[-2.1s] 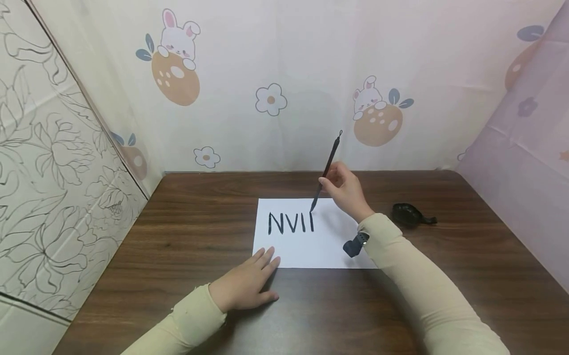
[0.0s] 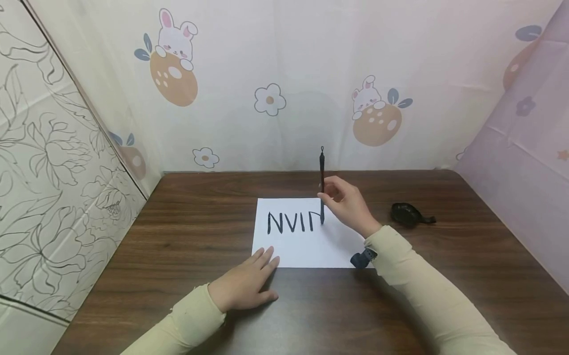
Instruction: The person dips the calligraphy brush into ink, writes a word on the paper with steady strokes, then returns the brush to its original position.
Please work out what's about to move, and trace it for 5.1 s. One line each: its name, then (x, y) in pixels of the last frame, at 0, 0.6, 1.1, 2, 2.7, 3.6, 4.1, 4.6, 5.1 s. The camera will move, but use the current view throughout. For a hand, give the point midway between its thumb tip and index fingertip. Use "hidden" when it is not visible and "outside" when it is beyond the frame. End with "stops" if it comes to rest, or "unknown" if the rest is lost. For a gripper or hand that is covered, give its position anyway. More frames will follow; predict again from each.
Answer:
dark calligraphy brush: (322, 186) (310, 191) (323, 177) (344, 168) (341, 175) (340, 182) (339, 186) (348, 176) (357, 169)
right hand: (328, 191) (316, 197) (329, 184) (349, 174) (346, 181) (345, 187) (344, 192) (354, 182) (363, 176)

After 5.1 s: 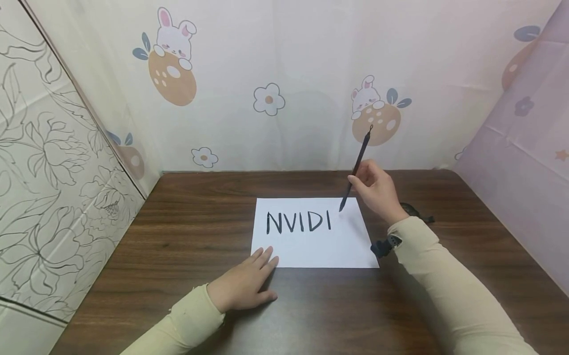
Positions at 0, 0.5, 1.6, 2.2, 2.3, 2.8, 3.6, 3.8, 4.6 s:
dark calligraphy brush: (356, 169) (351, 174) (347, 186) (348, 186) (350, 184) (357, 172) (359, 178) (359, 179) (362, 186)
right hand: (362, 176) (357, 180) (352, 192) (353, 193) (357, 188) (363, 180) (364, 184) (364, 185) (367, 194)

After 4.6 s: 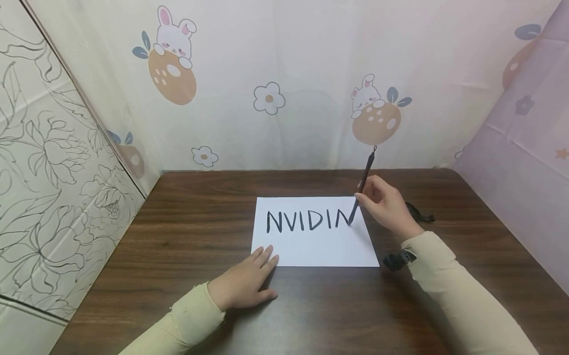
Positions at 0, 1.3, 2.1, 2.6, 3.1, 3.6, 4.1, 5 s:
dark calligraphy brush: (362, 185) (367, 175) (369, 177) (371, 176) (375, 173) (386, 154) (412, 136) (445, 146)
right hand: (367, 193) (370, 183) (373, 184) (375, 183) (379, 180) (389, 163) (413, 143) (457, 141)

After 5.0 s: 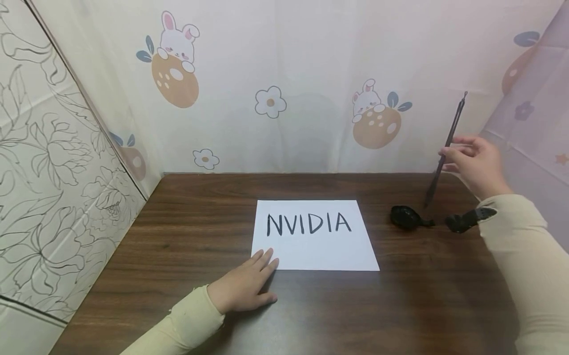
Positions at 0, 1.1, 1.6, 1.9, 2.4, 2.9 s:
dark calligraphy brush: (445, 150) (430, 187) (419, 199) stops
right hand: (457, 145) (441, 188) (435, 200) (436, 203) stops

